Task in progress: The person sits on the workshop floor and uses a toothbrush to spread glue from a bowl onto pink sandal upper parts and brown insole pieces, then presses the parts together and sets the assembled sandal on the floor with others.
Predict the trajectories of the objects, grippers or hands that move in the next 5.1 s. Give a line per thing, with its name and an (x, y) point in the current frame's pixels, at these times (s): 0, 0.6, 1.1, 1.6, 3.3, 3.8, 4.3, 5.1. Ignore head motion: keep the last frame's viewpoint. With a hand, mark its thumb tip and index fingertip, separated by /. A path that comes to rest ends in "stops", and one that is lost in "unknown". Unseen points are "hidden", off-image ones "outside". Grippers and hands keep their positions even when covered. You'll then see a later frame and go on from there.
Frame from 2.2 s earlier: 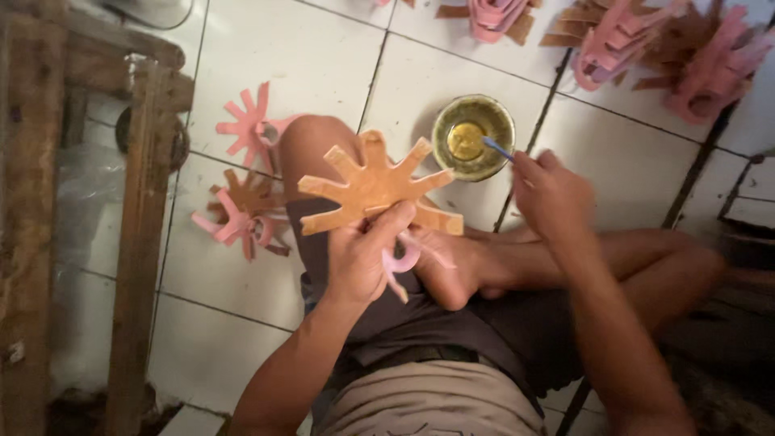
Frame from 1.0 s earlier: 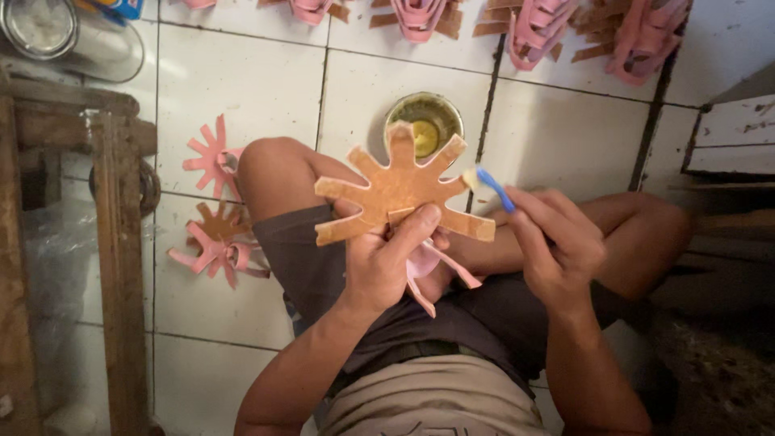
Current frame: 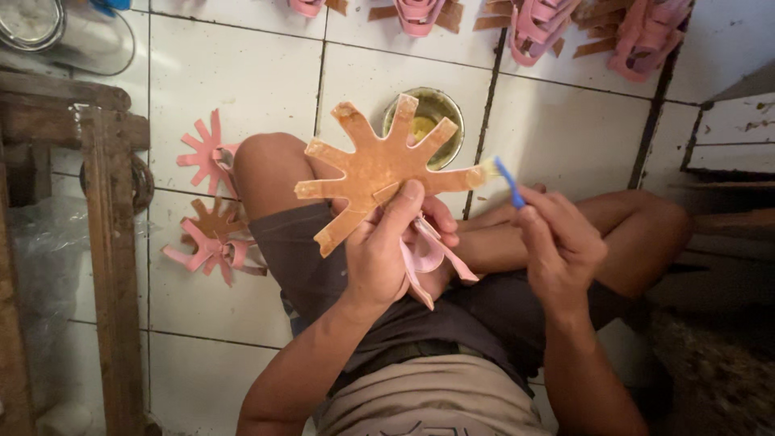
blue toothbrush: (509, 183) (556, 176) (477, 202) (496, 210) outside outside outside (535, 125)
pink sandal upper with brown lining: (390, 191) (372, 187) (360, 187) (361, 182) outside hidden hidden hidden
left hand: (409, 189)/(430, 196) (430, 211)/(419, 199) (429, 204)/(410, 207) (432, 198)/(411, 198) (468, 199)/(468, 188) (469, 147)/(469, 139) (471, 154)/(472, 144) (209, 195)/(206, 183)
right hand: (528, 210)/(525, 191) (565, 202)/(556, 188) (498, 222)/(500, 202) (511, 221)/(507, 199) outside unknown

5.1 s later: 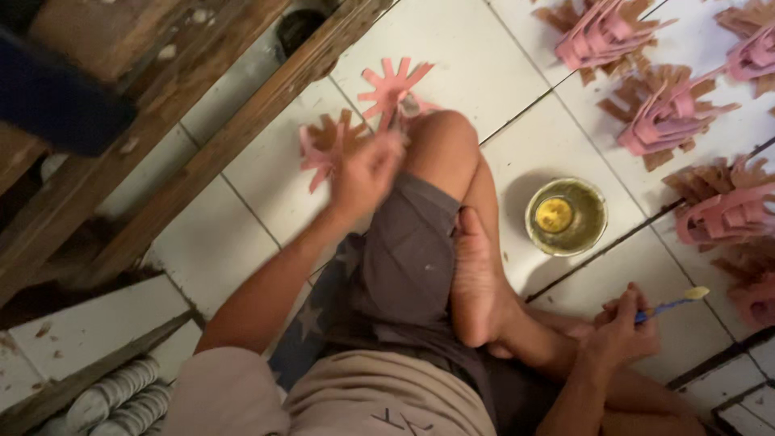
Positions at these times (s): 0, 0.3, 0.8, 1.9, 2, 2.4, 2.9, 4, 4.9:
blue toothbrush: (666, 306) (662, 322) (638, 315) (634, 356) (636, 358) (579, 321) (631, 377) (585, 334) (612, 277)
pink sandal upper with brown lining: (329, 145) (344, 152) (380, 137) (501, 270) (499, 272) (487, 274) (491, 298) (448, 306) (431, 231)
left hand: (401, 144)/(406, 134) (326, 145)/(345, 136) (330, 154)/(342, 144) (546, 325)/(545, 296) (544, 324)/(544, 302) (523, 307)/(529, 302) (514, 320)/(537, 285) (523, 329)/(563, 292) (475, 244)/(494, 231)
right hand: (630, 280)/(629, 276) (635, 288)/(629, 296) (609, 288)/(605, 284) (575, 321)/(572, 313) (579, 321)/(573, 313) (574, 306)/(548, 306) (567, 341)/(562, 350) (590, 353)/(601, 335) (619, 284)/(616, 289)

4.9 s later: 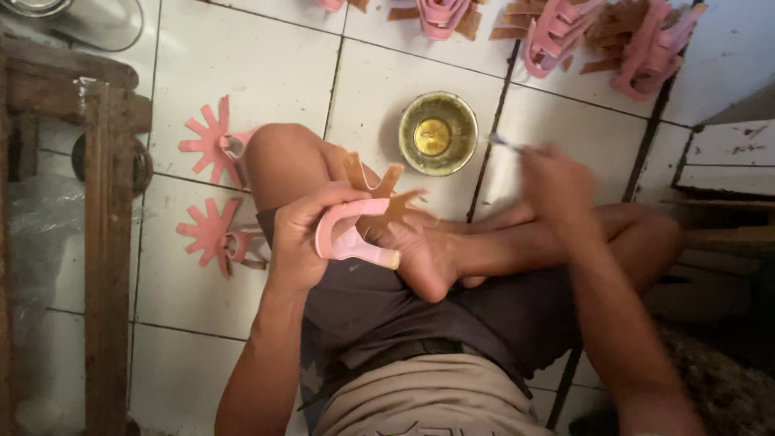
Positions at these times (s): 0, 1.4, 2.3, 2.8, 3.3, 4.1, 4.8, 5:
blue toothbrush: (511, 145) (506, 225) (533, 220) (518, 213) (519, 199) (525, 216) (517, 222) (514, 167)
pink sandal upper with brown lining: (367, 218) (455, 273) (451, 257) (452, 255) (458, 260) (455, 272) (448, 265) (428, 246)
left hand: (363, 219)/(367, 195) (435, 267)/(463, 239) (450, 264)/(469, 233) (451, 254)/(468, 227) (455, 260)/(472, 235) (461, 279)/(478, 256) (449, 259)/(474, 219) (430, 242)/(441, 218)
right hand: (519, 148)/(522, 152) (535, 238)/(530, 218) (557, 242)/(552, 223) (543, 233)/(537, 214) (547, 221)/(547, 213) (504, 240)/(502, 225) (543, 237)/(538, 217) (536, 188)/(532, 174)

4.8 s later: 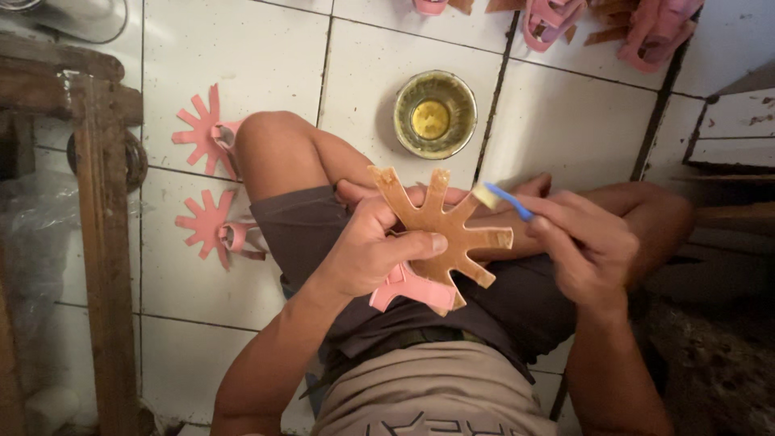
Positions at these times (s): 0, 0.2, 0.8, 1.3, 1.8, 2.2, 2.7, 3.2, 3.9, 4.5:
blue toothbrush: (509, 201) (506, 145) (480, 123) (512, 184) (504, 166) (542, 137) (519, 169) (556, 169) (539, 153) (516, 170)
pink sandal upper with brown lining: (436, 248) (417, 229) (380, 212) (415, 222) (417, 224) (409, 216) (417, 208) (413, 196) (420, 196) (418, 191)
left hand: (437, 242)/(463, 199) (418, 225)/(429, 200) (393, 204)/(404, 194) (438, 218)/(451, 165) (436, 220)/(451, 170) (428, 209)/(436, 170) (436, 198)/(437, 153) (434, 187)/(439, 170) (434, 204)/(429, 159) (435, 193)/(447, 188)
right hand: (536, 217)/(530, 196) (530, 166)/(525, 151) (498, 136)/(497, 125) (535, 203)/(533, 183) (531, 193)/(530, 171) (556, 164)/(555, 146) (536, 193)/(534, 171) (569, 196)/(567, 173) (558, 181)/(556, 164) (542, 194)/(535, 177)

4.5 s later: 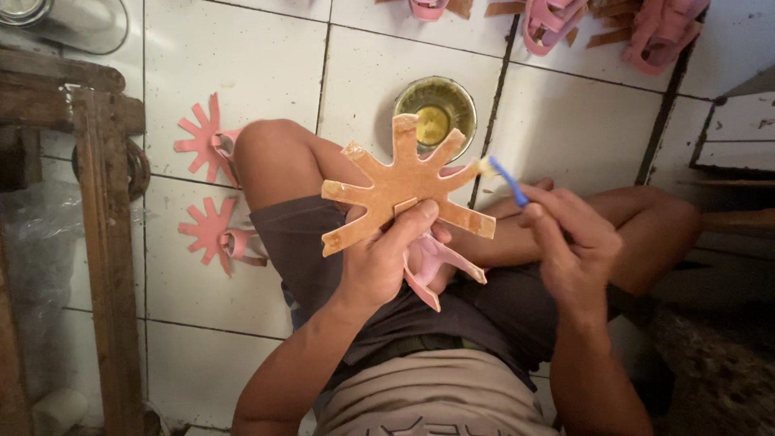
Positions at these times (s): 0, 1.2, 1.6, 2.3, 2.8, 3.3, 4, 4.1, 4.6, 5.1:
blue toothbrush: (509, 182) (503, 203) (504, 183) (509, 182) (472, 182) (548, 145) (512, 138) (556, 144) (481, 190) (484, 199)
pink sandal upper with brown lining: (407, 206) (396, 196) (401, 196) (355, 183) (367, 189) (370, 181) (300, 180) (304, 172) (362, 180) (364, 180)
left hand: (424, 208)/(436, 202) (408, 183)/(432, 188) (415, 185)/(441, 198) (367, 184)/(382, 167) (387, 189)/(411, 188) (392, 208)/(401, 179) (349, 189)/(343, 177) (372, 189)/(358, 174) (434, 187)/(408, 186) (434, 188)/(416, 186)
right hand: (535, 206)/(529, 190) (529, 218)/(523, 200) (529, 209)/(526, 190) (524, 205)/(516, 189) (494, 205)/(492, 185) (553, 172)/(552, 154) (522, 143)/(524, 136) (573, 162)/(573, 151) (506, 210)/(504, 191) (509, 218)/(510, 197)

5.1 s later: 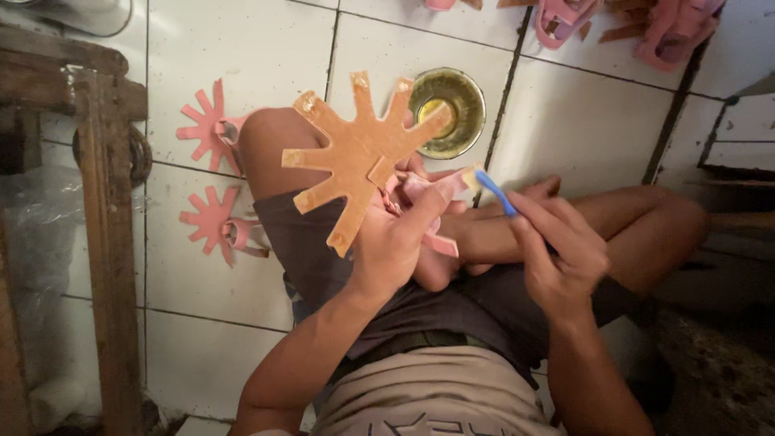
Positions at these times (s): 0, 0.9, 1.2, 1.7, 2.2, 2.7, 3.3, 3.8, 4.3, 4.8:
blue toothbrush: (495, 193) (475, 204) outside outside outside (509, 72) (535, 137) (536, 143) (481, 170) (511, 187)
pink sandal upper with brown lining: (375, 170) (454, 126) outside hidden hidden hidden hidden hidden hidden hidden
pink sandal upper with brown lining: (222, 224) (222, 224) (222, 224) (222, 224) (222, 224) (222, 224) (243, 210) (240, 202) (378, 192) (424, 223)
left hand: (447, 180)/(428, 177) (469, 123)/(488, 121) (475, 148)/(491, 118) (488, 113)/(501, 100) (477, 116)/(490, 110) (394, 116)/(401, 102) (206, 226)/(227, 198) (183, 209)/(187, 205) (331, 193)/(335, 178) (424, 243)/(435, 180)
right hand: (521, 213)/(523, 192) (481, 206)/(485, 181) outside unknown

